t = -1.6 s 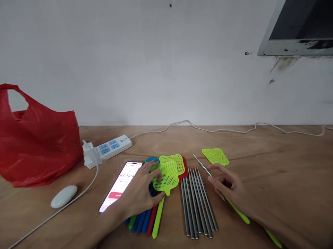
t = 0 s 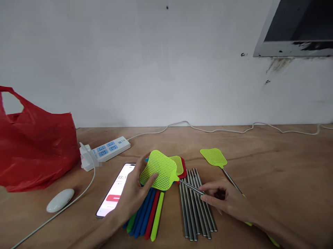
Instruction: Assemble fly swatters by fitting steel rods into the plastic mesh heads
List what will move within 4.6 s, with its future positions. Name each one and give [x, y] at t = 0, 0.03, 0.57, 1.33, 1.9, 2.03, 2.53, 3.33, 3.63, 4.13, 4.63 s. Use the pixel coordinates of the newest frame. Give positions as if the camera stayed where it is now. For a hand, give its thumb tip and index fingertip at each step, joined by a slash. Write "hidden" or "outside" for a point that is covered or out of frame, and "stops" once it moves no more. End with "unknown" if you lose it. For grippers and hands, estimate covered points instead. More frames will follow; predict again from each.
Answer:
steel rod with lime handle: [215, 202] [216, 202] [219, 210] [235, 204] stops
lime mesh swatter head: [159, 171] [160, 171] [162, 174] [204, 152] [205, 157] stops
lime plastic handle: [157, 216] [157, 216] [157, 216] [157, 216] [159, 218] [161, 218] [163, 225] [166, 207] [167, 205] [172, 210] [222, 183]
steel rod: [207, 200] [207, 200] [207, 200] [207, 200] [207, 200] [207, 200] [211, 200] [208, 180] [207, 183] [205, 195] [255, 163]
left hand: [156, 172]/[152, 154] [156, 172]/[152, 153] [158, 176]/[156, 155] [165, 188]/[157, 198] [167, 201]/[158, 207] [169, 205]/[158, 209] [172, 215]/[164, 220] [177, 205]/[173, 208] [178, 204]/[174, 206] [183, 213]/[178, 212] [170, 192]/[171, 172]
right hand: [201, 197]/[196, 194] [201, 197]/[196, 194] [202, 203]/[197, 195] [217, 175]/[222, 185] [209, 181]/[214, 187] [205, 188]/[211, 194] [210, 191]/[213, 195] [212, 173]/[204, 181] [209, 178]/[205, 181] [199, 201]/[195, 198] [248, 162]/[241, 169]

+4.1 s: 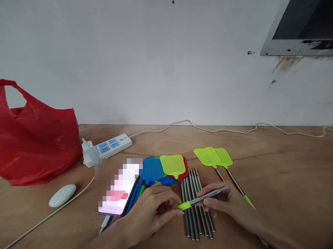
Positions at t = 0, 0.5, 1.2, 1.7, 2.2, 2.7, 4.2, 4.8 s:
lime mesh swatter head: [173, 165] [172, 165] [170, 177] [170, 180] [170, 181] [170, 181] [164, 174] [164, 174]
lime plastic handle: [174, 210] [226, 183] [238, 205] [239, 219] [242, 218] [243, 219] [253, 234] [253, 238]
steel rod: [208, 195] [261, 164] [215, 169] [206, 179] [208, 178] [208, 179] [204, 200] [203, 202]
left hand: [185, 213]/[180, 211] [171, 191]/[173, 171] [170, 192]/[168, 180] [165, 197]/[166, 182] [166, 198]/[166, 186] [169, 201]/[165, 186] [164, 172]/[160, 156] [164, 174]/[159, 157]
right hand: [202, 201]/[197, 198] [253, 164]/[245, 170] [215, 174]/[222, 192] [208, 182]/[210, 199] [209, 181]/[212, 199] [209, 183]/[212, 200] [207, 205]/[200, 201] [205, 207]/[196, 200]

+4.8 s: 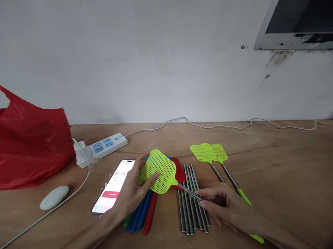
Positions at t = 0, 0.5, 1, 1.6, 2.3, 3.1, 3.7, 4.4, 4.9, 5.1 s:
lime mesh swatter head: [158, 172] [161, 174] [162, 174] [197, 145] [200, 153] [196, 155] stops
lime plastic handle: [245, 230] [251, 234] [250, 237] [243, 222] [246, 223] stops
steel rod: [198, 197] [201, 200] [201, 201] [218, 177] [219, 182] stops
red plastic handle: [150, 212] [150, 212] [150, 212] [150, 212] [150, 212] [154, 211] [157, 204] [160, 200] stops
steel rod: hidden hidden hidden [201, 195] [201, 195] [204, 195] [210, 185] [208, 178] [203, 180] [203, 180]
red mesh swatter head: [178, 170] [178, 170] [178, 170] [171, 173] [163, 167] stops
left hand: [158, 171]/[153, 155] [161, 175]/[157, 157] [161, 177]/[156, 156] [166, 188]/[171, 174] [160, 181]/[161, 170] [163, 198]/[154, 206] [168, 198]/[160, 206] [172, 199]/[164, 203] stops
right hand: [199, 203]/[192, 196] [199, 202]/[188, 201] [199, 203]/[190, 204] [211, 170]/[212, 179] [214, 175]/[214, 171] [205, 190]/[208, 192] [206, 183]/[212, 188] [210, 169]/[206, 174] [207, 175]/[203, 176] [211, 168]/[204, 177]

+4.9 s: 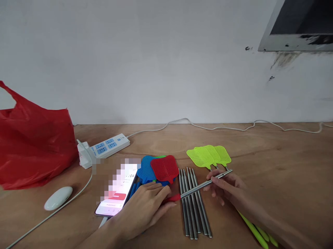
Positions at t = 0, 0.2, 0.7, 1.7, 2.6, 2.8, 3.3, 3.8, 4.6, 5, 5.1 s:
red plastic handle: [165, 203] [166, 203] [166, 203] [170, 208] [228, 198] [233, 201] [222, 197] [249, 225] [258, 235] [254, 234] [254, 235]
steel rod: [207, 183] [207, 183] [206, 183] [201, 200] [256, 170] [254, 174] [217, 166] [205, 185] [203, 201] [203, 197] [203, 197]
red mesh swatter head: [164, 168] [164, 168] [164, 168] [164, 168] [165, 168] [165, 169] [165, 176] [167, 174] [163, 173] stops
left hand: [176, 203]/[167, 204] [176, 203]/[168, 205] [176, 203]/[169, 203] [180, 210]/[172, 210] [166, 184]/[169, 177] [165, 185]/[167, 180] [166, 190]/[164, 179] [168, 187]/[163, 176] [156, 168]/[155, 163] [159, 168]/[156, 154] [160, 168]/[156, 154]
right hand: [211, 178]/[207, 179] [216, 172]/[208, 180] [214, 173]/[212, 178] [202, 204]/[201, 200] [260, 161]/[251, 169] [255, 167]/[248, 173] [214, 182]/[213, 189] [208, 190]/[199, 184] [210, 210]/[200, 201] [205, 205]/[196, 196] [205, 206]/[195, 198]

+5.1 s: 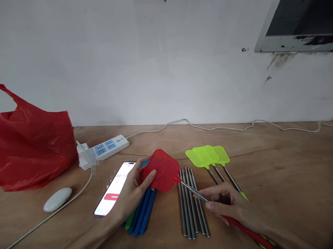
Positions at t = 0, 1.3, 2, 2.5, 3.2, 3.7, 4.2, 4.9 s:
red plastic handle: [250, 233] [248, 232] [237, 225] [237, 225] hidden hidden hidden hidden
steel rod: [201, 196] [208, 190] [215, 183] [216, 182] [214, 181] stops
red mesh swatter head: [161, 171] [176, 159] [199, 151] [200, 150] [197, 156] stops
green plastic handle: [130, 219] [130, 219] [130, 219] [130, 219] [135, 203] [140, 203] [173, 208] [162, 200]
left hand: [158, 168]/[154, 154] [153, 168]/[152, 153] [153, 176]/[150, 186] [146, 180]/[139, 189] [137, 199]/[131, 208] [139, 202]/[134, 212] [176, 210]/[168, 218] [164, 202]/[162, 208]
right hand: [203, 205]/[193, 198] [202, 189]/[202, 193] [213, 184]/[208, 183] [213, 182]/[211, 185] [203, 197]/[205, 199] [203, 200]/[208, 200] [206, 197]/[209, 200] [203, 195]/[208, 200]

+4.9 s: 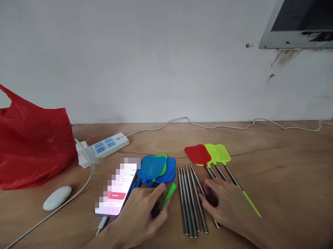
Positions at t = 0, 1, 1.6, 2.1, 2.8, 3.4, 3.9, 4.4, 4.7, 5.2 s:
green plastic handle: [165, 201] [168, 203] [172, 204] [182, 208] [196, 208] [196, 208] [196, 208] [196, 208] [207, 206] [216, 210]
steel rod: [205, 196] [217, 177] [212, 182] [213, 187] [217, 177] [217, 176] [217, 176] [217, 176] [221, 170] [222, 170]
green mesh swatter head: [162, 164] [162, 164] [162, 164] [162, 164] [171, 168] [173, 171] [176, 174] [174, 176] [182, 186] [170, 170]
blue mesh swatter head: [152, 167] [152, 167] [152, 167] [152, 167] [161, 168] [158, 168] [160, 168] [157, 166] [154, 166] [154, 166]
left hand: [166, 201]/[164, 207] [168, 204]/[167, 209] [174, 206]/[170, 209] [174, 204]/[173, 207] [168, 195]/[172, 179] [166, 190]/[162, 169] [165, 193]/[171, 182] [163, 189]/[167, 185] [167, 198]/[176, 193] [162, 184]/[161, 186]
right hand: [204, 194]/[209, 198] [219, 167]/[208, 178] [210, 178]/[210, 183] [206, 189]/[200, 190] [211, 176]/[205, 181] [211, 177]/[205, 183] [210, 176]/[205, 181] [211, 176]/[206, 182] [217, 167]/[212, 176] [217, 164]/[216, 176]

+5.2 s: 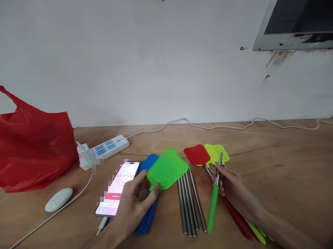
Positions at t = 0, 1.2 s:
green plastic handle: [213, 208] [249, 221]
right hand: [214, 163]/[214, 175] [216, 164]/[224, 183]

